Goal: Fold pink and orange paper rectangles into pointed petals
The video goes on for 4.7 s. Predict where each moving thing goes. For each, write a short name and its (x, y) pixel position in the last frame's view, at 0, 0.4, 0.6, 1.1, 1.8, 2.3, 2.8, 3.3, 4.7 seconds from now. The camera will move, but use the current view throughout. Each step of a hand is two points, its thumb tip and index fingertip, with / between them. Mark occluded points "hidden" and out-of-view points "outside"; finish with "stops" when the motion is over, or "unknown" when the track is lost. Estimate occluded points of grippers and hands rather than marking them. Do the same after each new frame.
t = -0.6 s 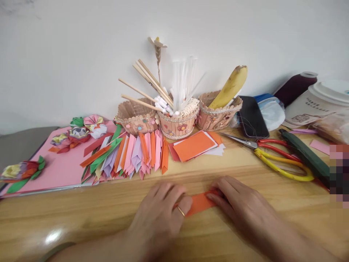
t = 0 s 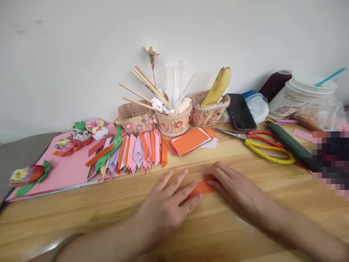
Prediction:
orange paper rectangle: (200, 188) (201, 187) (201, 188) (199, 187) (199, 188) (198, 187) (193, 189) (192, 193) (192, 178)
left hand: (190, 205)/(201, 196) (189, 205)/(201, 195) (188, 204)/(200, 195) (186, 202)/(200, 195) (187, 202)/(198, 195) (187, 202)/(199, 195) (187, 201)/(196, 194) (169, 214)/(179, 202) (175, 182)/(183, 175)
right hand: (209, 180)/(207, 183) (204, 189)/(203, 177) (207, 186)/(201, 174) (205, 184)/(199, 173) (207, 183)/(198, 172) (205, 183)/(197, 171) (199, 185)/(195, 168) (202, 183)/(195, 166) (218, 184)/(204, 185)

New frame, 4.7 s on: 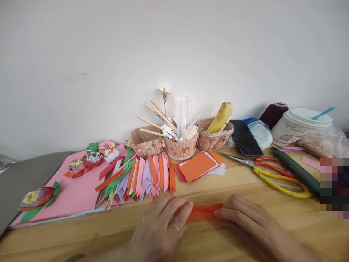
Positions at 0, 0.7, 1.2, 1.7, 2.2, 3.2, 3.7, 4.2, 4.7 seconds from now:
orange paper rectangle: (202, 212) (200, 217) (199, 215) (200, 212) (199, 212) (199, 211) (198, 212) (197, 214) (201, 227)
left hand: (185, 216)/(192, 207) (191, 227)/(188, 228) (186, 222)/(185, 232) (183, 216)/(180, 227) (181, 216)/(181, 227) (190, 226)/(197, 225) (188, 224)/(199, 223) (173, 235)/(182, 231) (177, 216)/(181, 206)
right hand: (230, 220)/(215, 220) (221, 223)/(218, 230) (218, 215)/(223, 226) (216, 210)/(223, 219) (216, 209)/(223, 217) (221, 204)/(223, 208) (212, 248)/(201, 226) (232, 231)/(215, 211) outside/(210, 259)

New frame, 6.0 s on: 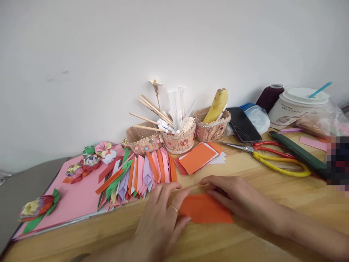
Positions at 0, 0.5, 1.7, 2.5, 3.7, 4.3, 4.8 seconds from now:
orange paper rectangle: (204, 209) (196, 209) (202, 207) (202, 208) (202, 207) (207, 214) (205, 213)
left hand: (186, 208)/(189, 192) (187, 205)/(193, 204) (194, 231)/(195, 239) (192, 237)/(190, 250) (193, 240)/(194, 244) (192, 226)/(197, 217) (191, 234)/(198, 219)
right hand: (209, 190)/(200, 190) (214, 214)/(200, 223) (209, 224)/(214, 236) (207, 223)/(213, 236) (210, 219)/(211, 227) (214, 246)/(198, 227) (216, 261)/(202, 243)

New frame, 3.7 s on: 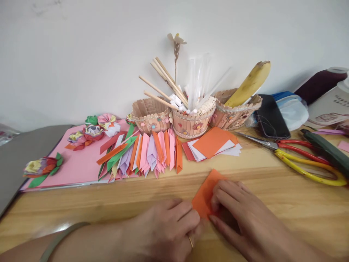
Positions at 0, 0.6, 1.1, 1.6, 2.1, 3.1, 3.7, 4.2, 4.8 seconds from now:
orange paper rectangle: (208, 196) (213, 205) (211, 203) (225, 225) (221, 219) (222, 219) (214, 195) (216, 198) (214, 194)
left hand: (195, 226)/(195, 229) (197, 214)/(201, 205) (195, 222)/(203, 207) (193, 211)/(204, 200) (193, 201)/(202, 193) (190, 203)/(204, 196) (203, 215)/(209, 212) (205, 222)/(208, 217) (204, 225)/(205, 223)
right hand: (215, 210)/(215, 218) (217, 236)/(201, 215) (217, 250)/(204, 231) (218, 189)/(223, 199) (220, 194)/(208, 193) (249, 202)/(232, 210) (228, 205)/(220, 212) (225, 216)/(224, 224) (220, 205)/(223, 217)

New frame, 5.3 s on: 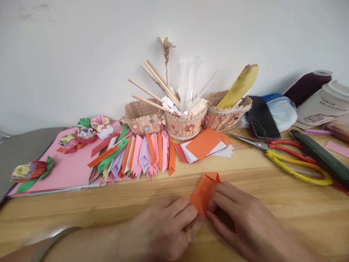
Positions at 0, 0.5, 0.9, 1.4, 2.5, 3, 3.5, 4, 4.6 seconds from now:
orange paper rectangle: (204, 194) (209, 201) (207, 197) (210, 218) (210, 228) (209, 230) (205, 204) (197, 194) (197, 190)
left hand: (196, 225)/(201, 219) (188, 210)/(193, 199) (189, 217)/(196, 205) (188, 208)/(192, 198) (190, 208)/(197, 202) (191, 207)/(199, 199) (182, 204)/(188, 197) (183, 203)/(185, 200) (182, 194)/(182, 201)
right hand: (212, 205)/(213, 216) (221, 233)/(201, 227) (216, 218)/(208, 219) (215, 204)/(220, 219) (212, 205)/(205, 206) (214, 210)/(205, 209) (236, 199)/(225, 202) (221, 197)/(208, 193) (219, 199)/(214, 206)

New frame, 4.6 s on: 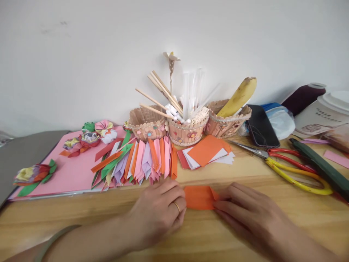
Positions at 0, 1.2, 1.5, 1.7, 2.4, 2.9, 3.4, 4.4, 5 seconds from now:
orange paper rectangle: (199, 197) (199, 196) (198, 196) (198, 196) (197, 197) (202, 200) (204, 223) (206, 220) (204, 215)
left hand: (184, 201)/(184, 208) (187, 198)/(186, 207) (184, 199)/(185, 206) (184, 199)/(184, 206) (195, 203)/(191, 204) (187, 226)/(195, 214) (198, 219)/(199, 201) (190, 227)/(190, 230) (192, 213)/(189, 223)
right hand: (222, 207)/(216, 214) (215, 197)/(218, 208) (214, 197)/(219, 209) (214, 197)/(220, 208) (224, 209)/(213, 209) (239, 217)/(217, 206) outside (230, 233)/(223, 229) (221, 214)/(225, 227)

